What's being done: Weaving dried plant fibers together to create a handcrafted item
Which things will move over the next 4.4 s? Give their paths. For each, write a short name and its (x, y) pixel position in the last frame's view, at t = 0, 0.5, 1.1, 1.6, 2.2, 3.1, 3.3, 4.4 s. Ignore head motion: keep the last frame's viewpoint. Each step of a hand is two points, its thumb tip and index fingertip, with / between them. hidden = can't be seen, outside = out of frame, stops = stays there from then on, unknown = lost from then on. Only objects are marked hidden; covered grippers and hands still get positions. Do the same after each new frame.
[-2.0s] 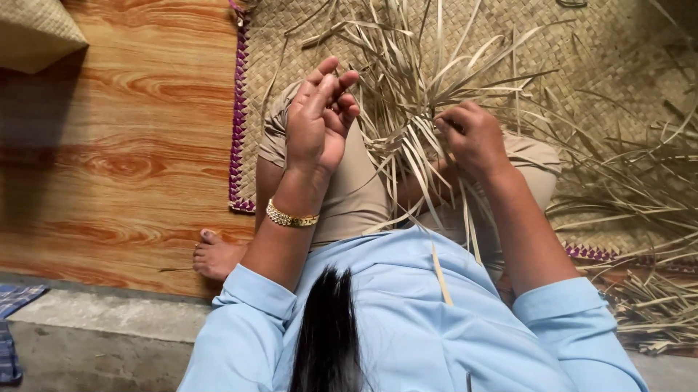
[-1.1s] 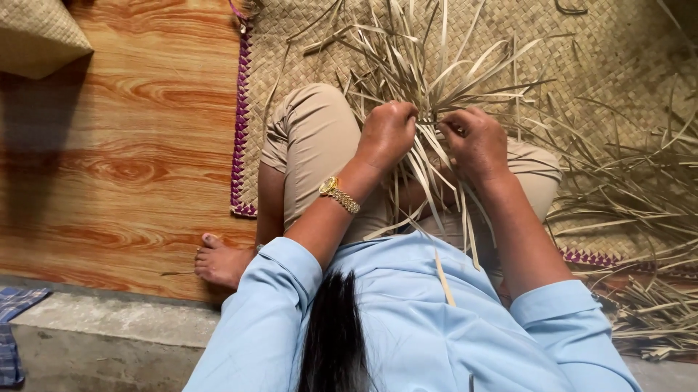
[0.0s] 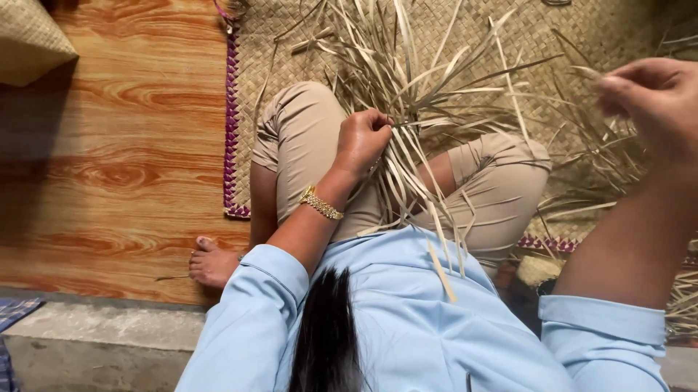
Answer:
single long dried fiber strip: (594, 76) (576, 158) stops
left hand: (385, 130)/(391, 130) (393, 130)/(397, 124) (385, 135)/(392, 131) (395, 131)/(397, 125) (397, 132)/(400, 130) (395, 138)/(399, 136) (397, 135)/(400, 131) (406, 128)/(401, 135)
right hand: (603, 81)/(605, 79) (425, 143)/(423, 122) (395, 118)/(394, 125) (422, 135)/(405, 121) (404, 159)/(400, 138) (405, 128)/(399, 112) (404, 137)/(404, 129) (416, 126)/(412, 114)

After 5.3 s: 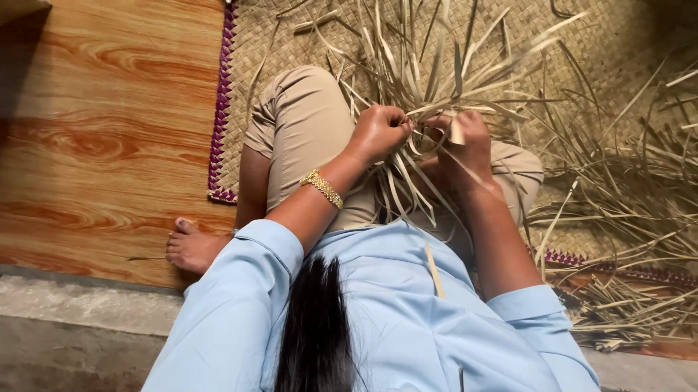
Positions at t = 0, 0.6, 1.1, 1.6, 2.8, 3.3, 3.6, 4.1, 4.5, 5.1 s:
woven piece of dried fibers with long loose ends: (417, 124) (417, 127) (419, 123) (417, 123) (409, 118) (425, 122) (403, 107) (417, 122) (418, 129) (412, 121)
left hand: (410, 130)/(409, 134) (412, 135)/(408, 139) (414, 131)/(411, 130) (410, 131)/(407, 132) (404, 114)/(395, 120) (418, 123)/(418, 131) (399, 105)/(397, 112) (418, 130)/(409, 137) (421, 140)/(408, 145) (410, 125)/(403, 117)
right hand: (424, 132)/(427, 127) (416, 139)/(418, 137) (438, 130)/(437, 133) (426, 136)/(443, 132) (474, 210)/(476, 214) (521, 206)/(523, 210) (461, 257)/(472, 260) (508, 224)/(514, 221) (492, 206)/(455, 199) (419, 133)/(419, 117)

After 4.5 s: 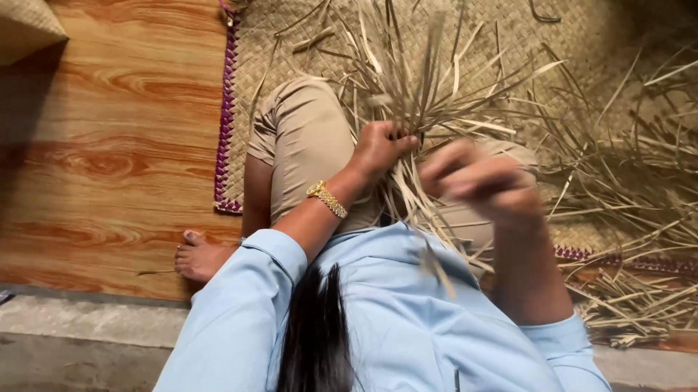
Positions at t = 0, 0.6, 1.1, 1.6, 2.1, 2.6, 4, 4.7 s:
woven piece of dried fibers with long loose ends: (414, 133) (409, 125) (408, 131) (415, 132) (397, 146) (395, 133) (402, 137) (407, 125)
left hand: (418, 143)/(406, 149) (407, 130)/(400, 123) (410, 136)/(406, 141) (412, 134)/(405, 142) (386, 156)/(385, 156) (379, 146)/(386, 145) (393, 146)/(398, 143) (402, 133)/(402, 133)
right hand: (488, 200)/(452, 196) (416, 136)/(415, 121) (406, 133)/(419, 137) (350, 207)/(350, 205) (333, 227)/(327, 226) (431, 145)/(427, 132) (403, 139)/(408, 127) (411, 136)/(412, 121)

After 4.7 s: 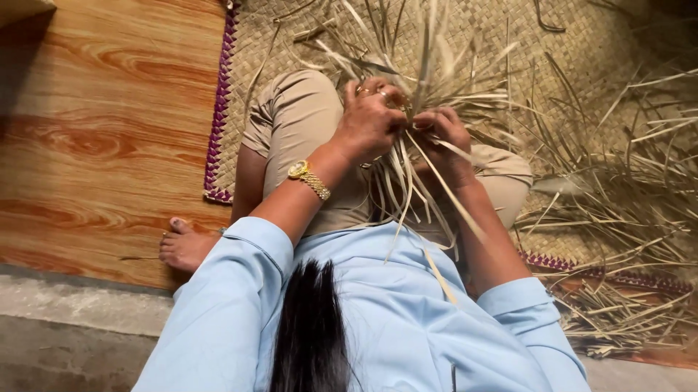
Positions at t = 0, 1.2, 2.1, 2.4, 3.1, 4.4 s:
left hand: (405, 128)/(405, 128) (403, 138)/(405, 139) (406, 136)/(407, 131) (405, 136)/(410, 130) (409, 138)/(410, 135) (417, 141)/(419, 136)
right hand: (413, 131)/(416, 116) (412, 130)/(413, 119) (409, 146)/(416, 128) (409, 134)/(417, 131) (417, 136)/(424, 139) (418, 130)/(424, 126)

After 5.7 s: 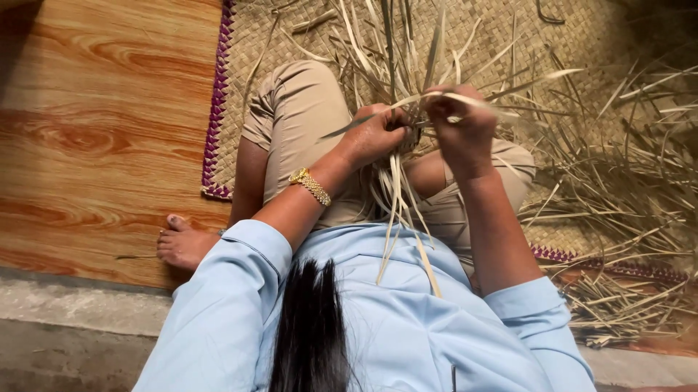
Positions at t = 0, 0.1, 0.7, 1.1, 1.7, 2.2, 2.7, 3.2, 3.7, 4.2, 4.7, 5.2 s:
woven piece of dried fibers with long loose ends: (412, 128) (413, 128) (408, 123) (410, 119) (403, 134) (395, 125) (394, 125) (391, 133) (393, 137) (397, 131) stops
left hand: (408, 132)/(409, 131) (408, 134)/(408, 132) (404, 125)/(398, 125) (405, 127)/(394, 126) (396, 146)/(386, 141) (360, 132)/(375, 134) (379, 132)/(379, 133) (390, 139)/(390, 130) (390, 138)/(388, 138) (387, 138)/(397, 128) (398, 134)/(391, 133) (394, 132)/(392, 136)
right hand: (426, 101)/(426, 102) (432, 100)/(439, 92) (405, 155)/(404, 156) (426, 130)/(436, 125) (362, 202)/(348, 194) (353, 209)/(341, 197) (424, 122)/(425, 103) (385, 134)/(388, 120) (397, 141)/(395, 141) (401, 121)/(401, 115) (408, 130)/(406, 128) (410, 133)/(407, 133)

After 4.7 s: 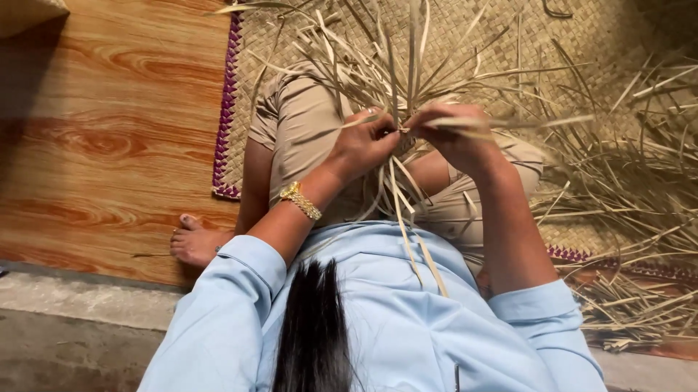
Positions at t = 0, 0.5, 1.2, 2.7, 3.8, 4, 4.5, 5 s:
left hand: (403, 134)/(396, 133) (399, 133)/(397, 136) (400, 130)/(396, 131) (403, 142)/(403, 140) (410, 136)/(401, 142) (408, 133)/(400, 142) (403, 151)/(402, 145) (405, 133)/(403, 136)
right hand: (413, 130)/(411, 128) (415, 133)/(411, 133) (411, 134)/(407, 136) (408, 127)/(409, 119) (414, 150)/(412, 137) (412, 146)/(406, 141) (418, 114)/(413, 120) (417, 125)/(413, 122)

